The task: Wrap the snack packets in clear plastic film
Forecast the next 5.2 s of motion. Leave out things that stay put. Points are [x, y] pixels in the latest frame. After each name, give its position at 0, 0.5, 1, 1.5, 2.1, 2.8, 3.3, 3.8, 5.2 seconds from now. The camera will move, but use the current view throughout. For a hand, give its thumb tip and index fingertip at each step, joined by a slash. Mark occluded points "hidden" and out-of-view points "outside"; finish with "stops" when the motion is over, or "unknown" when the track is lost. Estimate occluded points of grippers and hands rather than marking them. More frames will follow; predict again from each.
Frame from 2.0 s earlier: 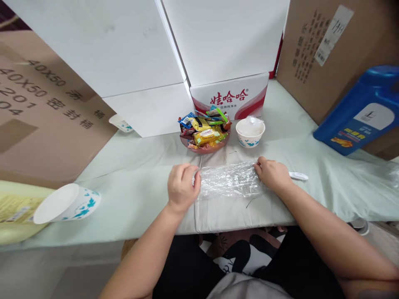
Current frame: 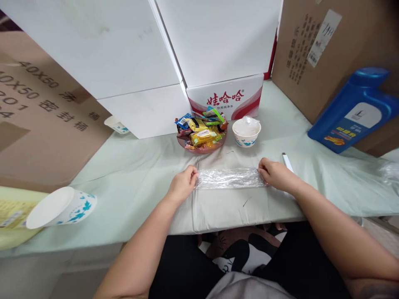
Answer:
clear plastic film sheet: [228, 178] [228, 177] [237, 201] [235, 184] [236, 182] [236, 181] [237, 186] [232, 186] hidden
left hand: [196, 175]/[196, 176] [194, 171]/[195, 168] [230, 210]/[233, 192] [238, 231]/[246, 199] [239, 229]/[243, 200] [227, 202]/[235, 195] [229, 205]/[238, 192] [228, 200]/[235, 193] [223, 202]/[230, 196]
right hand: [260, 169]/[258, 171] [257, 169]/[259, 162] [258, 208]/[248, 202] [238, 172]/[231, 172] [240, 179]/[234, 173] [242, 203]/[238, 205] [237, 179]/[240, 177] [238, 193]/[231, 186] [240, 129]/[233, 117]

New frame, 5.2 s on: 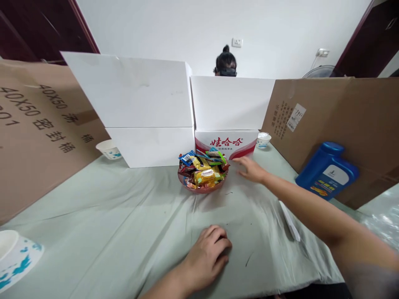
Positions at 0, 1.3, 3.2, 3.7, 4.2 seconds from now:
red bowl of colorful snacks: [203, 171] [274, 160] hidden [272, 149] [272, 149]
empty paper cup with teal print: [110, 149] [110, 149] hidden hidden [71, 169]
right hand: [239, 170]/[234, 159] [276, 170]/[280, 170] unknown

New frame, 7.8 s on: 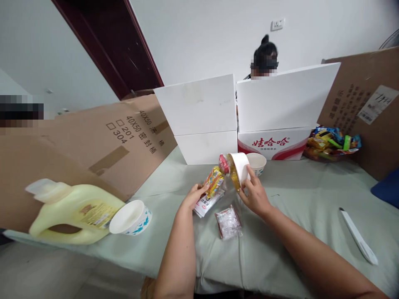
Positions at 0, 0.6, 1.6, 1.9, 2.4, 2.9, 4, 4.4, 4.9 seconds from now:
white utility knife: [358, 236] [358, 236] [358, 236] [358, 236] [358, 236] [358, 236] [355, 215] [347, 213] [347, 213]
white square bowl: [238, 169] [232, 174] [245, 167] [245, 167] [251, 172] stops
bunch of film-wrapped snack packets: [213, 186] [220, 195] [214, 180] [214, 180] [213, 181] stops
reddish-brown snack packet: [228, 223] [228, 223] [228, 223] [228, 223] [228, 223] [230, 217] [270, 213] [278, 217] [278, 212]
clear plastic film sheet: [229, 221] [229, 221] [229, 221] [229, 221] [229, 221] [232, 216] [271, 212] [276, 212] [271, 209]
left hand: [210, 183]/[207, 187] [218, 186]/[215, 178] [218, 192]/[219, 183] [217, 191]/[217, 182] [217, 192]/[217, 182] [228, 222]/[231, 212] [265, 217]/[264, 203] [257, 206]/[263, 204] [255, 206]/[258, 198]
right hand: [241, 188]/[241, 190] [240, 195]/[235, 198] [258, 172]/[260, 171] [261, 172]/[263, 172] [269, 171]/[268, 173] [280, 178]/[283, 181] [302, 205]/[296, 201] [293, 208]/[282, 205] [286, 215]/[281, 202]

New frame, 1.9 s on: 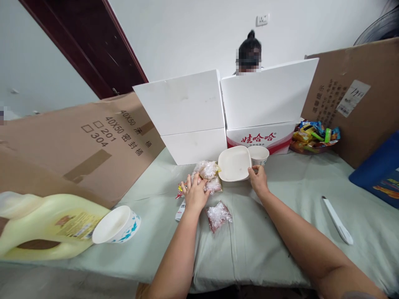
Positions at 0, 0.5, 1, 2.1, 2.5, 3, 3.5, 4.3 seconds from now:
white utility knife: [337, 220] [337, 220] [337, 220] [334, 201] [328, 201] stops
white square bowl: [234, 164] [241, 168] stops
reddish-brown snack packet: [219, 216] [219, 216] [221, 214] [259, 207] [267, 210] [266, 205] [256, 208] [257, 212]
clear plastic film sheet: [219, 214] [219, 214] [223, 214] [260, 206] [264, 205] [260, 203] [261, 209] [255, 209]
left hand: [207, 190]/[207, 181] [208, 190]/[208, 180] [219, 220]/[221, 209] [255, 212]/[253, 198] [247, 201]/[252, 199] [244, 201]/[247, 194] [237, 199]/[246, 198] [224, 186]/[220, 185]
right hand: [250, 167]/[252, 167] [258, 166]/[257, 169] [268, 172]/[271, 175] [288, 196]/[284, 194] [280, 200]/[270, 199] [274, 207]/[269, 196] [278, 208]/[276, 209] [284, 190]/[279, 186]

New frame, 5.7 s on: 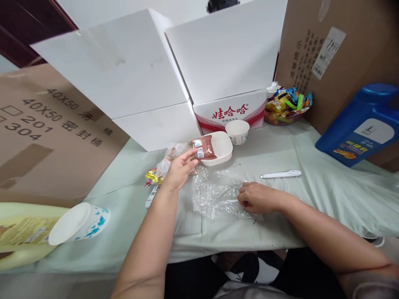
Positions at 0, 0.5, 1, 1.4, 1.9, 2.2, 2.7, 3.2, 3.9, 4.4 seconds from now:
clear plastic film sheet: [219, 194] [234, 209] [235, 208] [236, 208] [226, 201] [228, 197] [227, 191] [230, 188] [230, 191] [220, 176]
left hand: [199, 161]/[198, 151] [220, 215]/[218, 215] [218, 218]/[220, 220] [217, 218]/[219, 219] [213, 213]/[213, 212] [207, 210]/[204, 207] [202, 186]/[199, 180] [202, 180]/[199, 182] [201, 182]/[199, 183] [196, 189]/[194, 185]
right hand: [249, 205]/[248, 210] [254, 209]/[251, 205] [239, 183]/[237, 177] [247, 189]/[245, 183] [245, 207]/[235, 192] [256, 202]/[256, 204] [250, 180]/[253, 182] [258, 182]/[257, 184] [257, 180]/[256, 179] [254, 187]/[248, 189]

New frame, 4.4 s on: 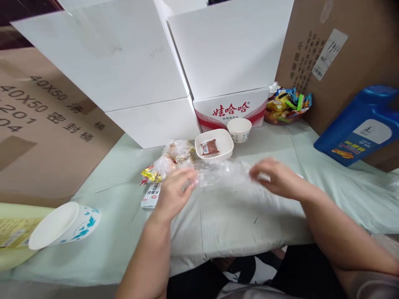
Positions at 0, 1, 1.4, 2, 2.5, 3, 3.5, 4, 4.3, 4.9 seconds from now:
clear plastic film sheet: [222, 174] [228, 187] [224, 189] [226, 188] [225, 188] [223, 187] [235, 188] [239, 190] [243, 191] [237, 187]
left hand: [196, 187]/[194, 183] [201, 184]/[200, 178] [198, 176]/[197, 173] [204, 189]/[196, 189] [199, 198]/[202, 189] [196, 195]/[196, 188] [221, 199]/[223, 187] [221, 209]/[226, 187] [221, 209]/[226, 187] [208, 202]/[209, 205]
right hand: [257, 186]/[251, 187] [261, 175]/[250, 170] [252, 181]/[245, 177] [251, 185]/[245, 178] [251, 185]/[245, 178] [251, 185]/[245, 178] [252, 185]/[244, 178] [268, 195]/[264, 188] [288, 190]/[280, 189] [276, 197]/[274, 202]

